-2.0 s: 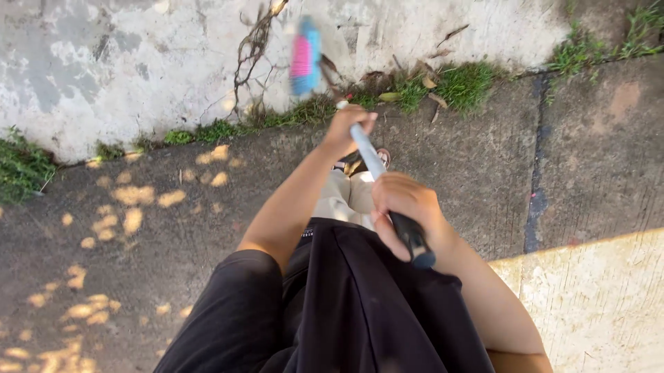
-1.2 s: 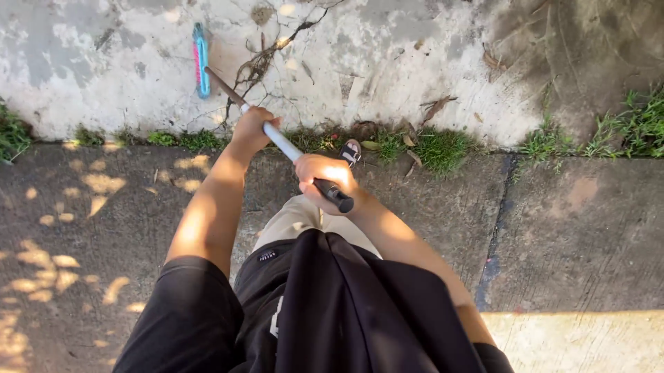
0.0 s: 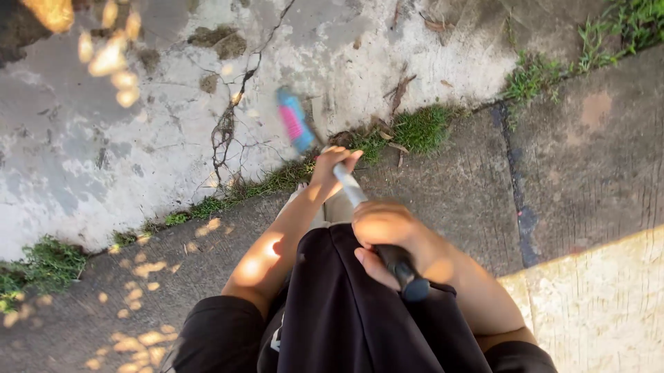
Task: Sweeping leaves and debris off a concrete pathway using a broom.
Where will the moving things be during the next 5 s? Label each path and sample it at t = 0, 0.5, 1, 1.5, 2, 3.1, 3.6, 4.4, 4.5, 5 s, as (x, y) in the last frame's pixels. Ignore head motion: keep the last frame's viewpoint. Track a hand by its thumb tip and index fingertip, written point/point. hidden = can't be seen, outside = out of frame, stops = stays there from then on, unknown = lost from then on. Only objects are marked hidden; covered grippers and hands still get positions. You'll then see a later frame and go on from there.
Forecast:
blue and pink broom: (340, 172) (439, 169) (379, 189) (388, 330) (401, 315) outside (439, 324) (442, 309) (452, 321) (404, 306)
left hand: (362, 154)/(349, 169) (456, 160)/(431, 161) (399, 161)/(384, 168) (400, 296)/(378, 286) (410, 265)/(393, 265) (426, 336)/(420, 334) (433, 278)/(420, 278) (435, 259)/(421, 263) (444, 268)/(430, 271) (395, 262)/(382, 266)
right hand: (355, 246)/(377, 257) (410, 330)/(423, 315) (331, 275)/(346, 276) outside outside outside outside outside outside outside

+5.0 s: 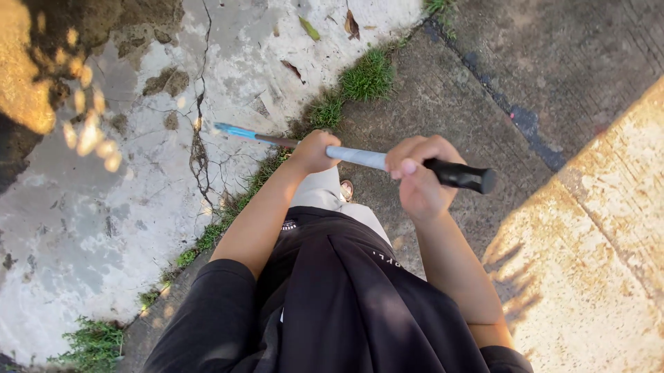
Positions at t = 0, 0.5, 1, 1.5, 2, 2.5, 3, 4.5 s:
blue and pink broom: (332, 152) (325, 42) outside outside outside outside outside outside
yellow-green leaf: (309, 28) (309, 28) outside outside outside outside outside outside
small bunch of dry brown leaves: (352, 25) (352, 25) outside outside outside outside outside outside
left hand: (342, 151)/(327, 156) (329, 68)/(339, 61) outside outside outside outside outside outside
right hand: (402, 163)/(411, 175) outside/(377, 21) outside outside outside outside outside outside

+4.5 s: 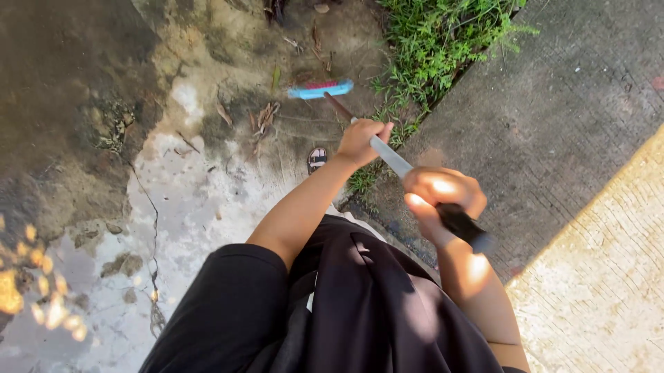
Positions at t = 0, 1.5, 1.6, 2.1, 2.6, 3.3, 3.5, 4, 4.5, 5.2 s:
blue and pink broom: (377, 144) (232, 156) (236, 158) outside (239, 98) outside outside (136, 156) (90, 6) (109, 124)
small bunch of dry brown leaves: (265, 118) (265, 118) (265, 118) (285, 20) (289, 7) stops
left hand: (394, 129)/(377, 142) (264, 170)/(258, 160) (266, 171)/(258, 163) (284, 8)/outside (257, 109)/(238, 100) outside outside/(228, 1) (184, 165)/(177, 156) outside/(165, 10) (162, 126)/(161, 132)
right hand: (402, 193)/(431, 214) (223, 102)/(237, 114) (222, 110)/(238, 118) outside (254, 34)/(262, 32) outside outside (95, 121)/(107, 120) outside (48, 71)/(60, 67)

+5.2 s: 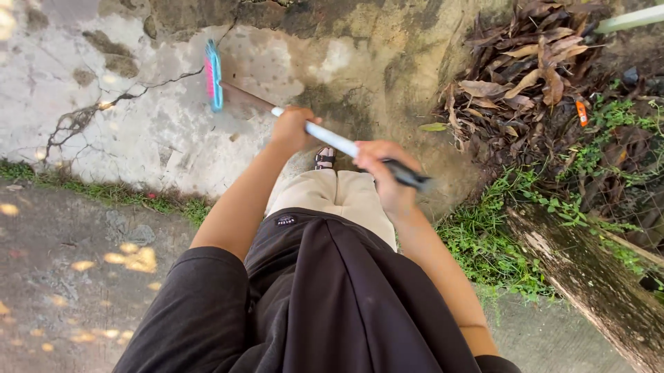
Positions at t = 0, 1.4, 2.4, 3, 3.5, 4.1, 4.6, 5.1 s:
blue and pink broom: (311, 127) (452, 143) (497, 29) outside (614, 41) (578, 67) (579, 85) (548, 132)
left hand: (319, 125)/(312, 124) (426, 133)/(412, 136) (450, 50)/(442, 49) (635, 64)/(606, 65) (560, 71)/(560, 64) (540, 85)/(540, 80) (548, 96)/(549, 94) (512, 133)/(526, 123)
right hand: (362, 156)/(370, 167) (526, 198)/(530, 212) (633, 48)/(628, 78) outside outside (651, 67)/(663, 98) (647, 97)/(654, 123) (587, 175)/(596, 191)

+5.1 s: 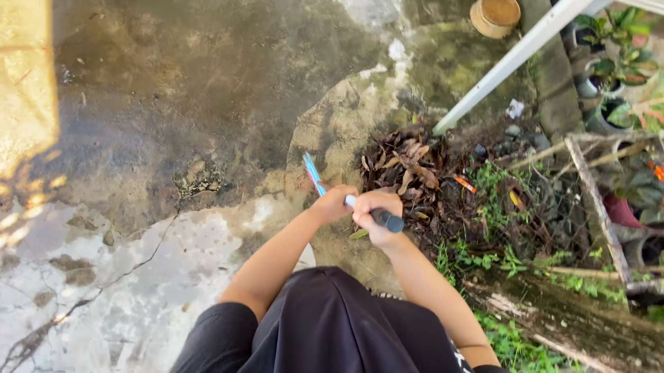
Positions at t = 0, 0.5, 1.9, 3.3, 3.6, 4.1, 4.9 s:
blue and pink broom: (350, 200) (324, 249) outside outside outside outside outside
left hand: (354, 210)/(357, 201) (343, 246)/(341, 241) outside outside outside outside outside
right hand: (352, 213)/(364, 221) (312, 277)/(329, 282) outside outside outside outside outside

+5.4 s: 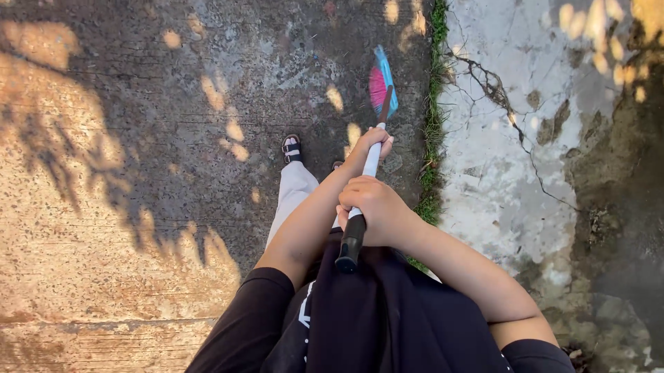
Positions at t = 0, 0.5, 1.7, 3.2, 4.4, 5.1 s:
blue and pink broom: (373, 155) (257, 112) (228, 18) outside outside outside
left hand: (392, 138)/(382, 149) (284, 114)/(272, 122) (276, 37)/(262, 52) outside outside outside
right hand: (341, 208)/(357, 214) (251, 137)/(283, 160) outside/(231, 42) outside outside outside

